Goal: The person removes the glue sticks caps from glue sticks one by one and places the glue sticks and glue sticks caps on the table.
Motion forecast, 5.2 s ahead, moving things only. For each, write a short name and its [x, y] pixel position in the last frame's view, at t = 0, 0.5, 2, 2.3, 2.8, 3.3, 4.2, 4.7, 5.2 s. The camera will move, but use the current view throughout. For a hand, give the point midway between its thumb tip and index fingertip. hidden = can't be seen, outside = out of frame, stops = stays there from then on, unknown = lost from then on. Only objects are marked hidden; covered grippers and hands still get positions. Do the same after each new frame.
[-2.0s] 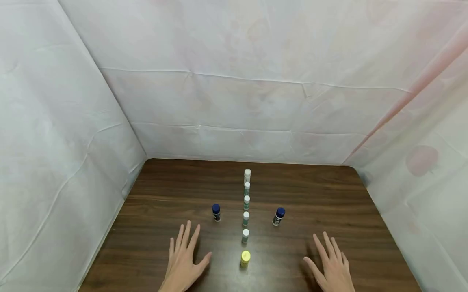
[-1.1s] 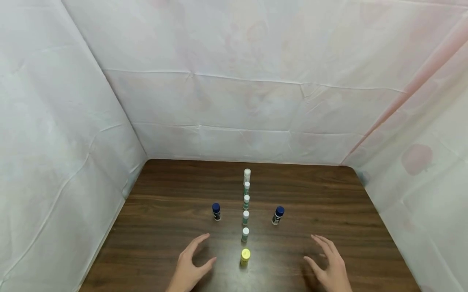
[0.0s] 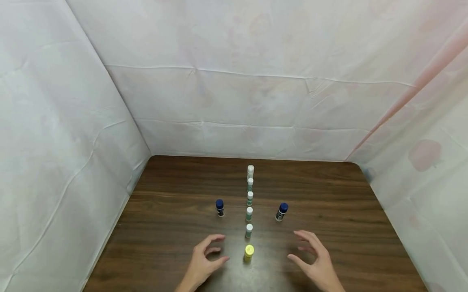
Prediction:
yellow glue stick: [248, 257] [248, 257] [247, 257] [246, 257] [245, 256] [242, 253] [235, 249] stops
left hand: [225, 250] [235, 252] [247, 255] [247, 255] [248, 256] [247, 254] [241, 253] stops
right hand: [292, 247] [277, 249] [245, 254] [245, 253] [246, 254] [247, 252] [253, 254] [254, 252] [257, 256]

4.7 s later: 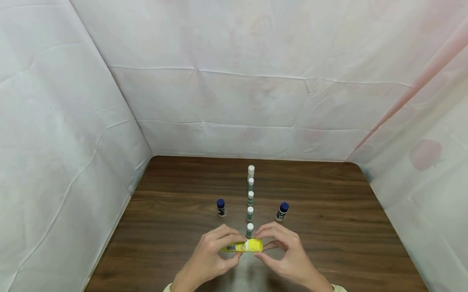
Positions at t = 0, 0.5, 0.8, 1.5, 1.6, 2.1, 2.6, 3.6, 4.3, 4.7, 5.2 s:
yellow glue stick: [235, 247] [236, 248] [237, 249] [239, 250] [239, 251] [239, 253] [239, 255] [240, 253] [242, 253] [242, 256] [242, 259]
yellow glue stick cap: [256, 245] [258, 246] [259, 246] [261, 248] [261, 248] [262, 251] [262, 252] [262, 250] [264, 249] [264, 252] [265, 256]
left hand: [242, 250] [243, 251] [244, 252] [246, 254] [246, 254] [246, 256] [245, 258] [245, 257] [249, 256] [250, 259] [250, 261]
right hand: [255, 250] [258, 253] [260, 254] [262, 257] [263, 258] [262, 262] [263, 264] [261, 255] [262, 254] [264, 257] [264, 261]

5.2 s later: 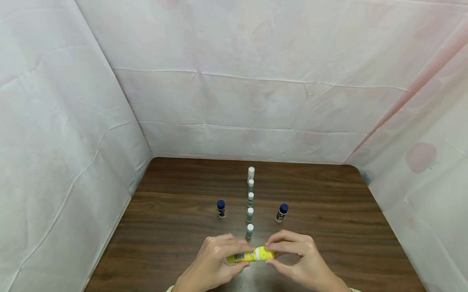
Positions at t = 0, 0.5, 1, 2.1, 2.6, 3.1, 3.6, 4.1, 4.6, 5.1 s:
yellow glue stick: [244, 257] [243, 258] [243, 258] [240, 256] [240, 257] [241, 258] [243, 259] [245, 258] [243, 250] [227, 236]
yellow glue stick cap: [266, 254] [266, 255] [265, 256] [264, 254] [264, 255] [265, 255] [267, 256] [271, 254] [278, 251] [282, 248]
left hand: [252, 260] [251, 262] [250, 262] [247, 261] [246, 262] [247, 263] [248, 264] [248, 264] [243, 257] [227, 242]
right hand: [265, 259] [264, 261] [264, 262] [264, 264] [264, 264] [266, 265] [268, 267] [271, 265] [278, 259] [281, 256]

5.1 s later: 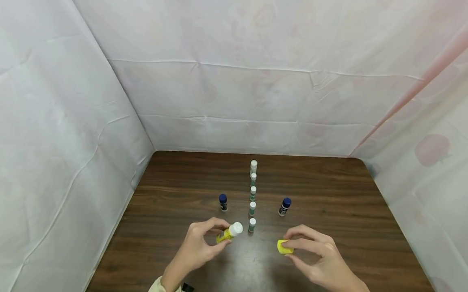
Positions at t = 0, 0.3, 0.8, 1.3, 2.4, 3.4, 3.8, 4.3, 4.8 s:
yellow glue stick: [229, 233] [222, 226] [207, 217] [198, 203] [197, 183] [199, 178] stops
yellow glue stick cap: [284, 247] [287, 245] [295, 243] [302, 249] [315, 253] stops
left hand: [229, 238] [220, 231] [205, 221] [194, 205] [194, 183] [196, 178] [191, 182] [191, 186] [203, 200]
right hand: [283, 255] [286, 253] [294, 251] [300, 255] [314, 257] [312, 260] [312, 259] [313, 244] [307, 231]

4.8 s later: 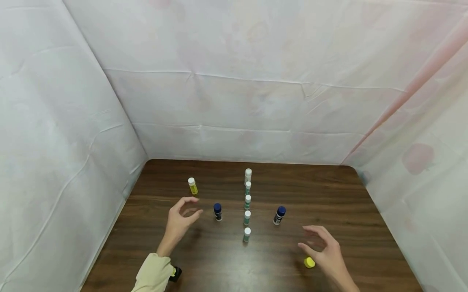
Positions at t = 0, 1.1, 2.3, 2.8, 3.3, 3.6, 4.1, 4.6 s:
left hand: [197, 208] [221, 230] [239, 236] [245, 239] [245, 241] [243, 239] [239, 238] [238, 242]
right hand: [302, 239] [276, 234] [251, 234] [245, 236] [246, 235] [248, 233] [250, 234] [250, 239]

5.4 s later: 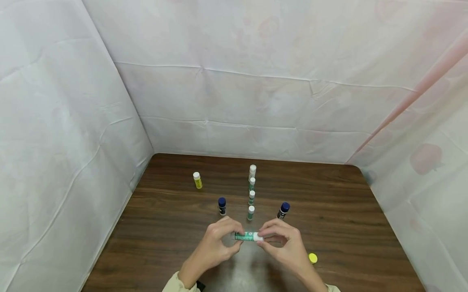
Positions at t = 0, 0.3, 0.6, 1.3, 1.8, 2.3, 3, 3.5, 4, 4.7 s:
green glue stick: [244, 237] [246, 239] [247, 240] [248, 241] [246, 238] [238, 235] [221, 223] [205, 213] [199, 205] [194, 196]
white glue stick cap: [258, 236] [260, 239] [261, 240] [265, 242] [274, 237] [285, 233] [296, 234] [300, 237] [304, 241] [304, 245]
left hand: [241, 242] [242, 245] [243, 245] [243, 248] [241, 244] [235, 239] [219, 227] [204, 216] [197, 208] [192, 199]
right hand: [258, 243] [260, 246] [263, 247] [265, 250] [274, 244] [285, 240] [295, 238] [300, 240] [303, 243] [306, 246]

